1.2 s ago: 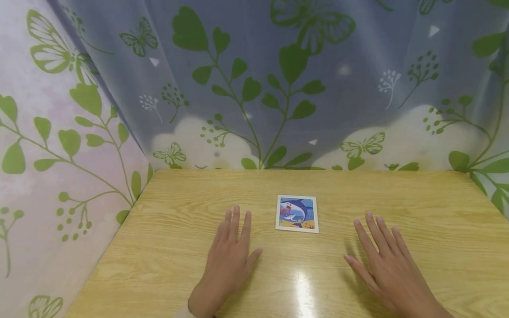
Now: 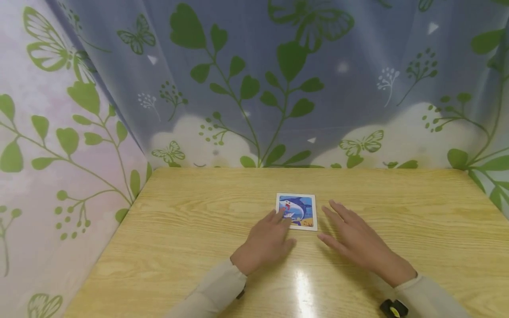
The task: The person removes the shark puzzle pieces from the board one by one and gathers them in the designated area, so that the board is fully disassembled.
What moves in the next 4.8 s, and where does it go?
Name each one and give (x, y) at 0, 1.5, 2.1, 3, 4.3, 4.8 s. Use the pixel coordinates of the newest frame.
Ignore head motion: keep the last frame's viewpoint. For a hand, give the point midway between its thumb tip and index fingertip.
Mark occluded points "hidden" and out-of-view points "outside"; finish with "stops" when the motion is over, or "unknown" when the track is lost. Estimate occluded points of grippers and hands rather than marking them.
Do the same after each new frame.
white square shark puzzle board: (297, 212) (301, 223) stops
light blue shark snout puzzle piece: (285, 202) (285, 202) (285, 202) (289, 213) (287, 210) (257, 206)
left hand: (291, 226) (286, 223) (285, 210) (285, 210) (280, 200) (255, 199)
right hand: (318, 218) (298, 226) stops

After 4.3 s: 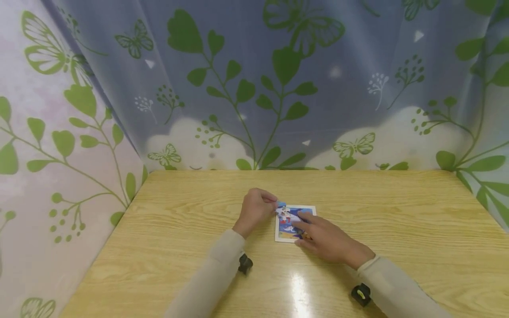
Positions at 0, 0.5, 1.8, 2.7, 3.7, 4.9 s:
light blue shark snout puzzle piece: (282, 209) (254, 207) (238, 210) stops
red and blue shark mouth puzzle piece: (285, 223) (285, 223) (285, 223) (285, 222) (285, 219) (264, 219)
left hand: (275, 201) (251, 200) (241, 205) (281, 218) (281, 218) (261, 211)

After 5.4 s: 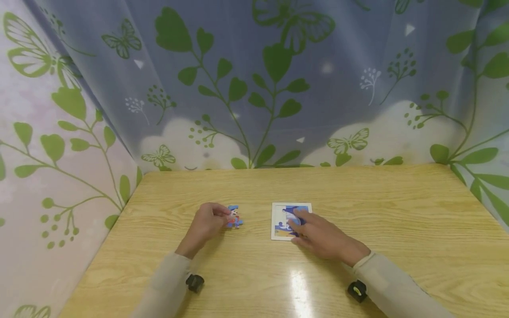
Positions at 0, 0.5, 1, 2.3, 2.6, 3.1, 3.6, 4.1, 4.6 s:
yellow and blue corner puzzle piece: (281, 231) (281, 231) (281, 231) (281, 231) (281, 231) (282, 231) (282, 230) (282, 229) (270, 229)
left hand: (233, 214) (228, 216) (229, 215) (264, 220) (273, 223) (277, 227) (277, 226) (276, 223) (267, 222)

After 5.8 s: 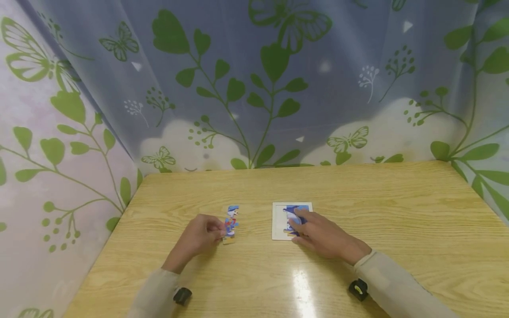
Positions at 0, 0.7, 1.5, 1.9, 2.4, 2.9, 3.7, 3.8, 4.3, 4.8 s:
left hand: (227, 229) (225, 230) (234, 224) (260, 217) (281, 212) (284, 213) (284, 210) (284, 209) (284, 208) (275, 205)

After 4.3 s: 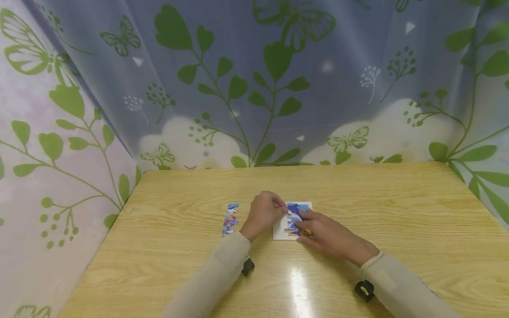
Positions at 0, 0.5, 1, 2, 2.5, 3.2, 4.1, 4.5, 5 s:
dark blue shark back puzzle piece: (293, 208) (284, 206) (267, 206) (248, 209) stops
left hand: (284, 207) (275, 203) (259, 203) (241, 206) (241, 206) (254, 208) (289, 216) stops

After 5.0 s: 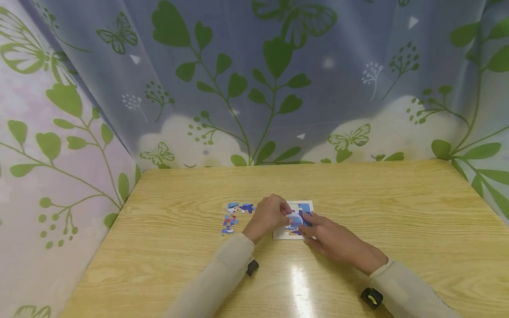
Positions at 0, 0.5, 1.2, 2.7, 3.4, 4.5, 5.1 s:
white and blue shark belly puzzle piece: (294, 219) (294, 218) (291, 216) (242, 220) (244, 221) hidden (244, 220)
left hand: (290, 215) (289, 212) (284, 208) (240, 212) (244, 214) (274, 220) (288, 225)

